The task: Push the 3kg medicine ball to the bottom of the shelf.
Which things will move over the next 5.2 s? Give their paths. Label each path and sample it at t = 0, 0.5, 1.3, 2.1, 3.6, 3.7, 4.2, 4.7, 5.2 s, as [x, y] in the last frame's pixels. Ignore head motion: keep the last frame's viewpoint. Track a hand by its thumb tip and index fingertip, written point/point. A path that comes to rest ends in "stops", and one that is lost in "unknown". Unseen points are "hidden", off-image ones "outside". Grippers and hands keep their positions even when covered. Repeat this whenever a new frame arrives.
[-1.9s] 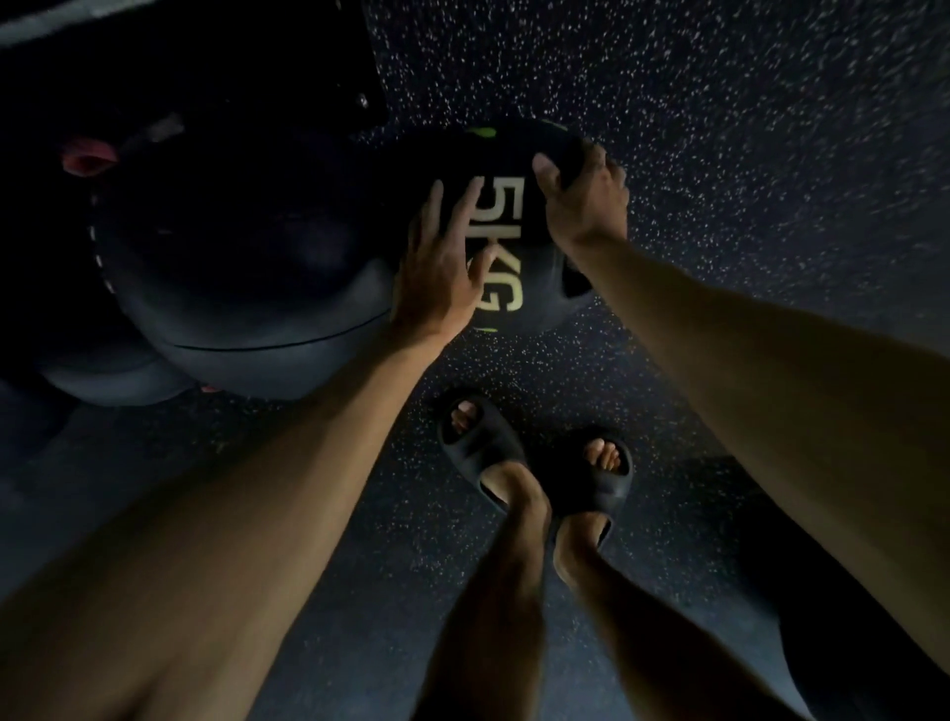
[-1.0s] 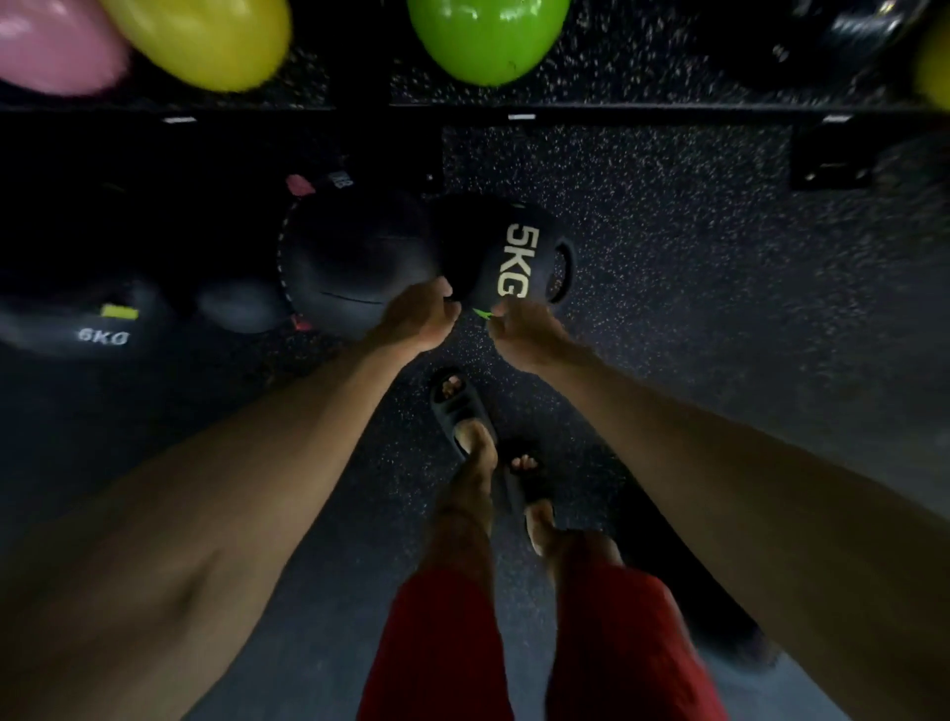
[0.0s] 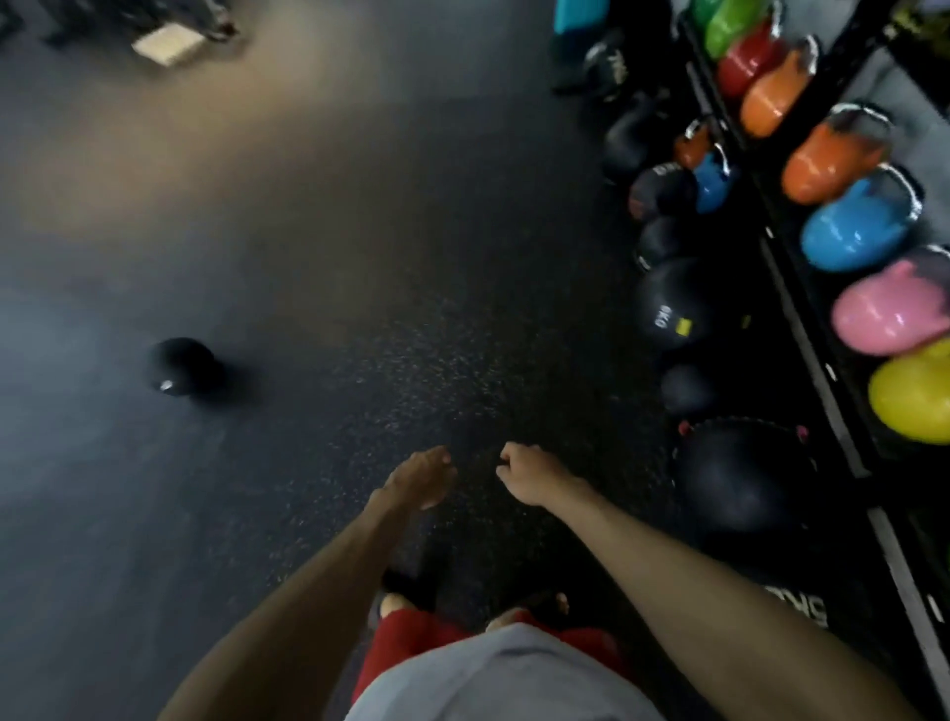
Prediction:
small black rubber medicine ball: [183, 367] [183, 367] [183, 367] [183, 367] [183, 367] [189, 366] [214, 383] [229, 396] [260, 421]
left hand: [442, 471]/[441, 461] [210, 543]/[220, 533] outside outside [144, 336]/[158, 336] [153, 339]/[169, 335] [176, 362]/[200, 351] [216, 391]/[230, 372] [235, 405]/[261, 389]
right hand: [491, 465]/[497, 461] [257, 514]/[276, 504] [7, 473]/[29, 464] outside [137, 349]/[162, 365] [141, 350]/[165, 370] [198, 378]/[208, 400] [181, 383]/[201, 404] [245, 438]/[248, 451]

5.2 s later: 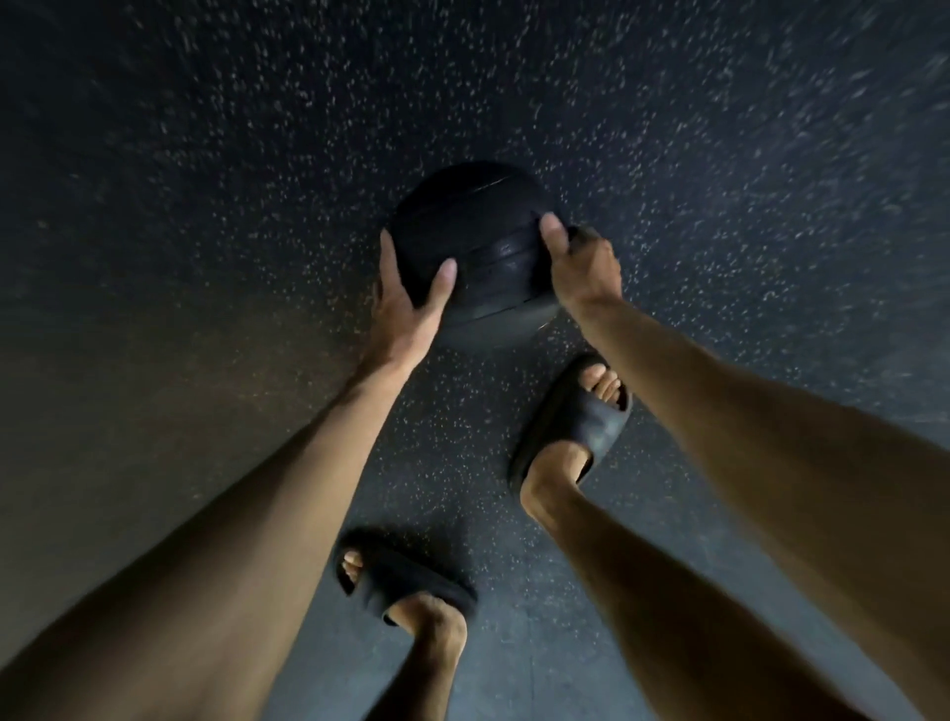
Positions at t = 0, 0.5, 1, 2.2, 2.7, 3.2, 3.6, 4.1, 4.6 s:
small black rubber medicine ball: [478, 253] [540, 154] [614, 21] outside outside outside outside outside outside
left hand: [464, 257]/[393, 226] [523, 130]/[441, 100] outside outside outside outside outside outside outside
right hand: [559, 213]/[578, 231] [565, 174]/[643, 117] [630, 85]/[724, 11] outside outside outside outside outside outside

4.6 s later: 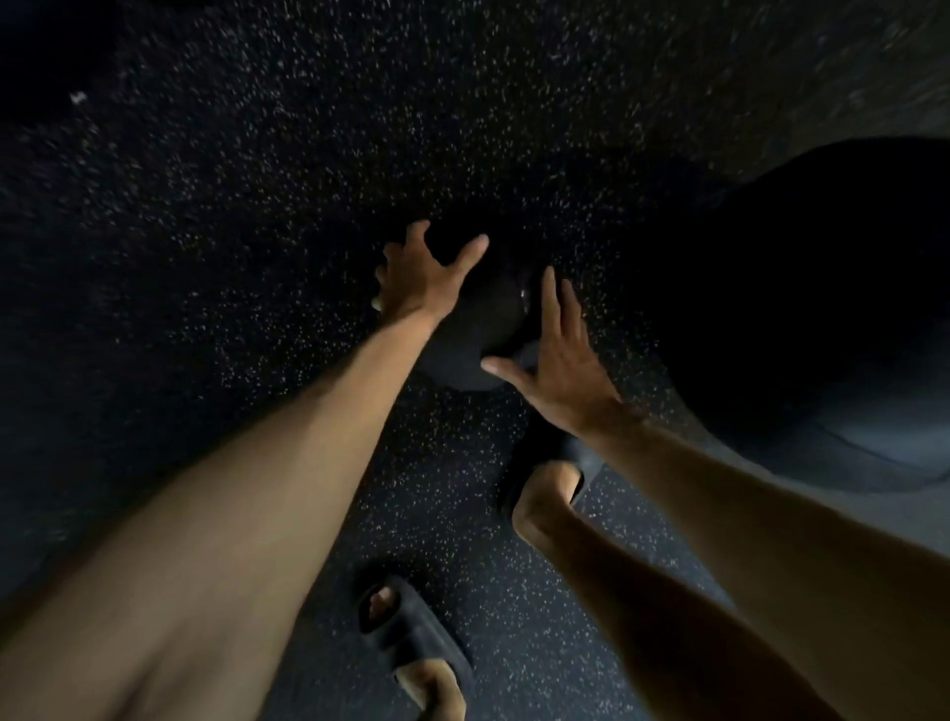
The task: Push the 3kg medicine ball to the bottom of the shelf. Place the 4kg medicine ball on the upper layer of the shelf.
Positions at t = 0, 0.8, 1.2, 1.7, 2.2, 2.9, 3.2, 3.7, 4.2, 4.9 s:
small black rubber medicine ball: [468, 305] [459, 168] [468, 99] [448, 4] outside outside outside outside stops
left hand: [477, 236]/[424, 224] [432, 91]/[381, 85] [448, 15]/outside outside outside outside outside unknown
right hand: [487, 350]/[547, 274] [475, 169]/[531, 93] outside outside outside outside outside unknown

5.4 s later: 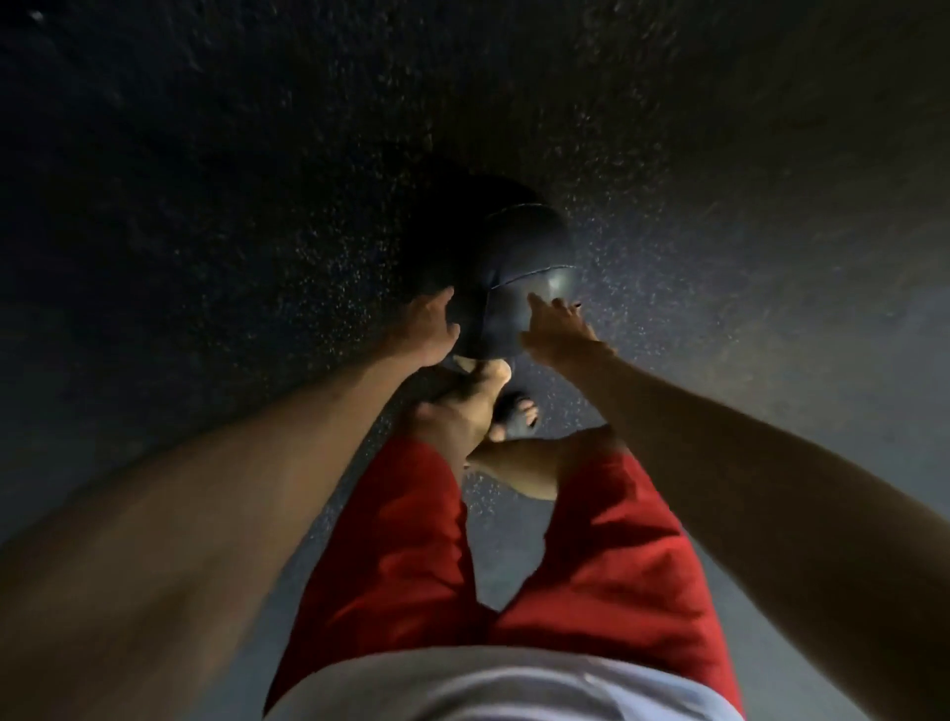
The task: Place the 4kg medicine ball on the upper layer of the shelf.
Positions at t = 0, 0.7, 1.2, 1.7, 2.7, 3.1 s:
large black 4KG stitched wall ball: [490, 268] [488, 232] [474, 149] [477, 81] outside outside
left hand: [456, 319]/[449, 281] [496, 271]/[461, 215] [487, 77]/[431, 48] [510, 69]/[468, 8] outside outside
right hand: [525, 333]/[531, 294] [503, 213]/[530, 156] [525, 101]/[540, 51] outside outside outside

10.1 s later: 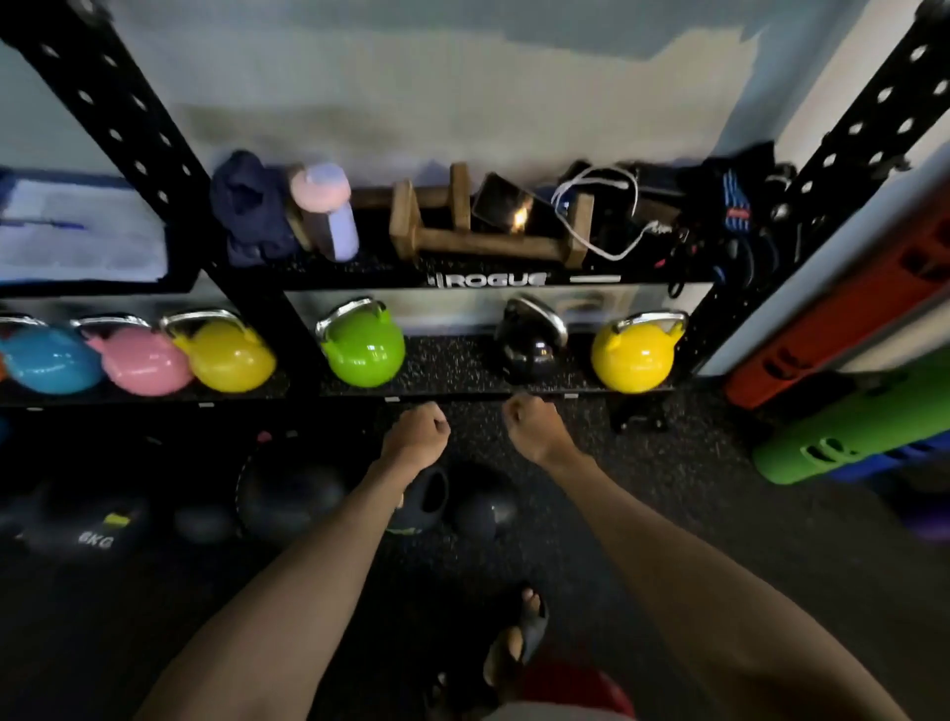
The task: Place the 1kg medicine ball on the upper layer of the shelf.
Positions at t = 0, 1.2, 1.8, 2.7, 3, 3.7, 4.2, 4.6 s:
small black rubber medicine ball: [481, 502] [485, 498] [487, 504] [456, 468] [409, 410] [296, 231] outside outside
left hand: [441, 424]/[444, 429] [486, 484]/[478, 474] [492, 465]/[486, 469] [443, 404]/[440, 411] [366, 337]/[377, 362] [148, 80]/[207, 137] outside outside
right hand: [509, 418]/[504, 429] [509, 538]/[504, 548] [519, 512]/[501, 510] [511, 470]/[483, 469] [479, 394]/[444, 402] [371, 147]/[371, 175] outside outside

